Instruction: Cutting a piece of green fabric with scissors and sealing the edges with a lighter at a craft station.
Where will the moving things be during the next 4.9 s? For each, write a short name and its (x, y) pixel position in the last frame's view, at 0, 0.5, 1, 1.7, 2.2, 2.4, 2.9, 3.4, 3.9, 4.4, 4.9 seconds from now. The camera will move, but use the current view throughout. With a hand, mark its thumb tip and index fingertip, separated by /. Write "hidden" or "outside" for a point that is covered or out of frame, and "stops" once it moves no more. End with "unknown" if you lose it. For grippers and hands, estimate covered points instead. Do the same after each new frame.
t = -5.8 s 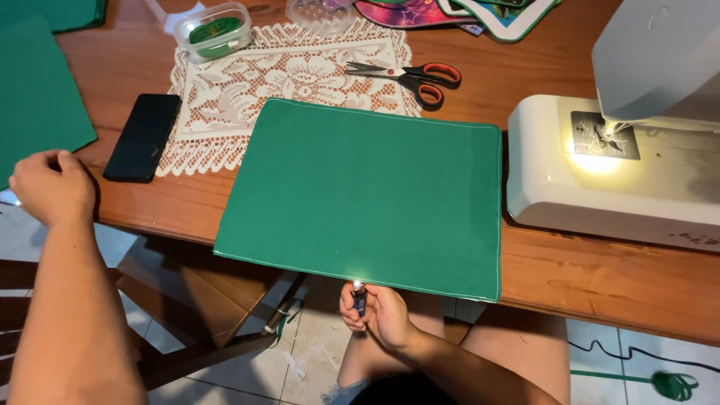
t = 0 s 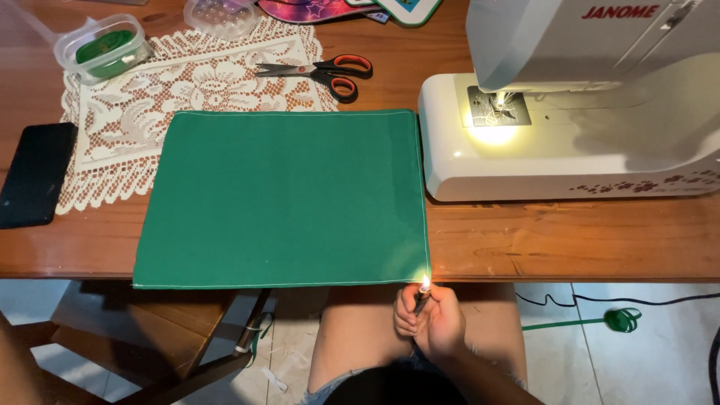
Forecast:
blue lighter: (422, 299) (423, 299) (368, 342) (181, 222) (99, 190) (63, 176) stops
green fabric rectangle with white stitching: (288, 197) (288, 197) (288, 197) (288, 197) (288, 197) (288, 197) (274, 181) (208, 146) (200, 168) stops
white Janome sewing machine: (608, 96) (608, 96) (608, 96) (608, 96) (608, 96) (608, 96) (608, 96) (608, 96) (662, 90) (662, 90) (653, 94)
white L-shaped sewing machine extension tray: (495, 166) (495, 166) (495, 166) (495, 166) (495, 166) (495, 166) (495, 166) (495, 166) (491, 169) (418, 189) outside
right hand: (424, 288)/(413, 308) (428, 290)/(416, 309) (369, 330)/(357, 338) (282, 300)/(273, 279) (511, 256)/(506, 252) (638, 204)/(640, 190) (668, 199)/outside (612, 180)/(719, 145) (524, 201)/(587, 119) (524, 211)/(569, 130) (536, 189)/(570, 135)

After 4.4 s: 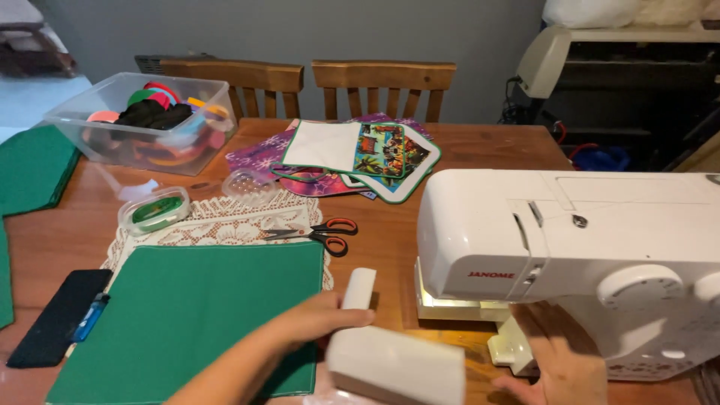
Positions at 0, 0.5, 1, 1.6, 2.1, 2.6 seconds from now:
white Janome sewing machine: (591, 276) (585, 277) (593, 279) (587, 273) (579, 288) (622, 332)
white L-shaped sewing machine extension tray: (388, 354) (255, 183) (245, 188) (251, 193) stops
left hand: (370, 315)/(364, 320) (234, 177)/(232, 190) (214, 173)/(219, 194) (429, 258)/(425, 239) (428, 277)/(434, 276) (422, 280)/(420, 288)
right hand: (491, 378)/(520, 304) (500, 357)/(522, 308) (495, 358)/(533, 360) (601, 328)/outside (612, 336)/outside (631, 380)/outside

